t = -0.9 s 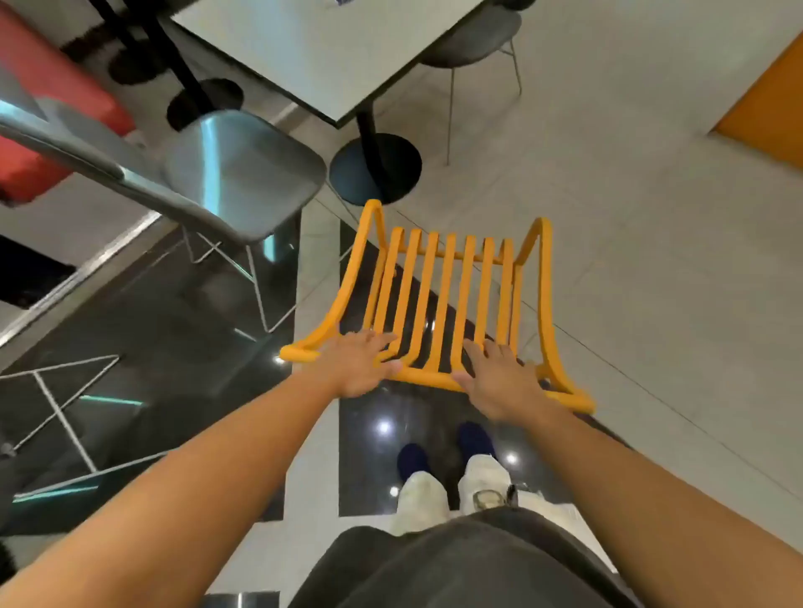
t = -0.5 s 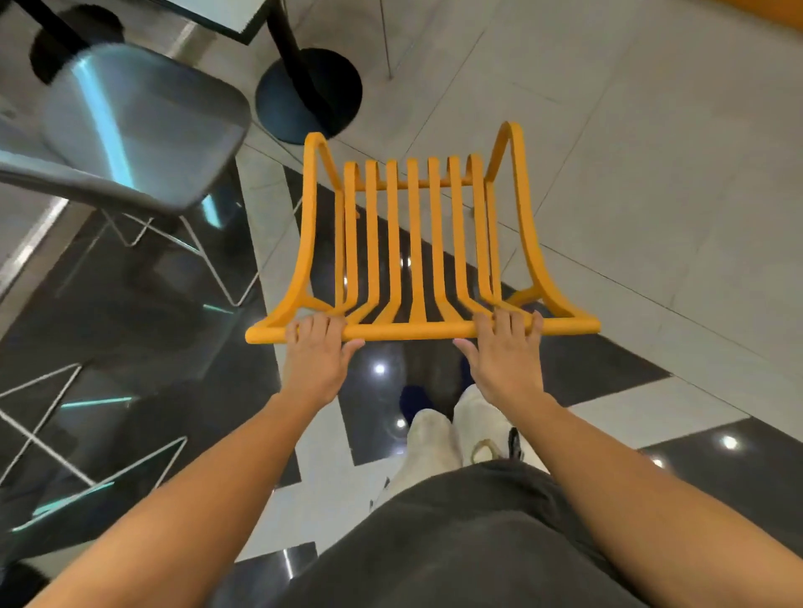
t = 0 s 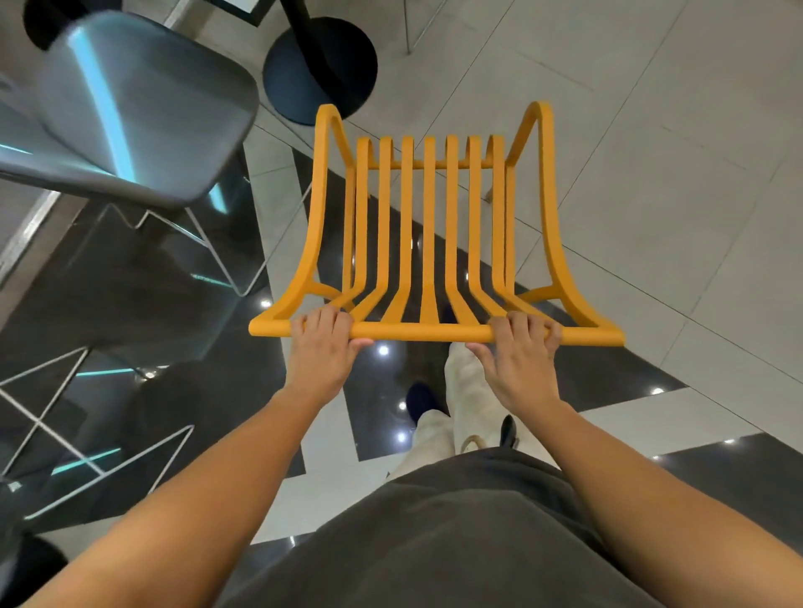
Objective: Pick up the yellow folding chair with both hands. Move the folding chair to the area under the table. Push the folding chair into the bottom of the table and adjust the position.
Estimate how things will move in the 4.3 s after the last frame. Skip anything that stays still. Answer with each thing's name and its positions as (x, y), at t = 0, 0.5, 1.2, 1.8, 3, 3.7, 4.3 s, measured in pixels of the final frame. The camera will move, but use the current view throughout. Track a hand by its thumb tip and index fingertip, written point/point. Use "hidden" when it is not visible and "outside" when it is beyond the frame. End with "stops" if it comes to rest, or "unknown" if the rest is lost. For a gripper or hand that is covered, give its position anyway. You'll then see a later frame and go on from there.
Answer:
yellow slatted chair: (430, 244) (419, 109) (418, 2) outside outside outside outside
left hand: (365, 335)/(340, 329) (366, 196)/(340, 204) (381, 93)/(356, 107) (478, 3)/(456, 23) outside outside outside
right hand: (476, 339)/(497, 329) (470, 184)/(490, 185) (477, 70)/(499, 68) outside outside outside outside

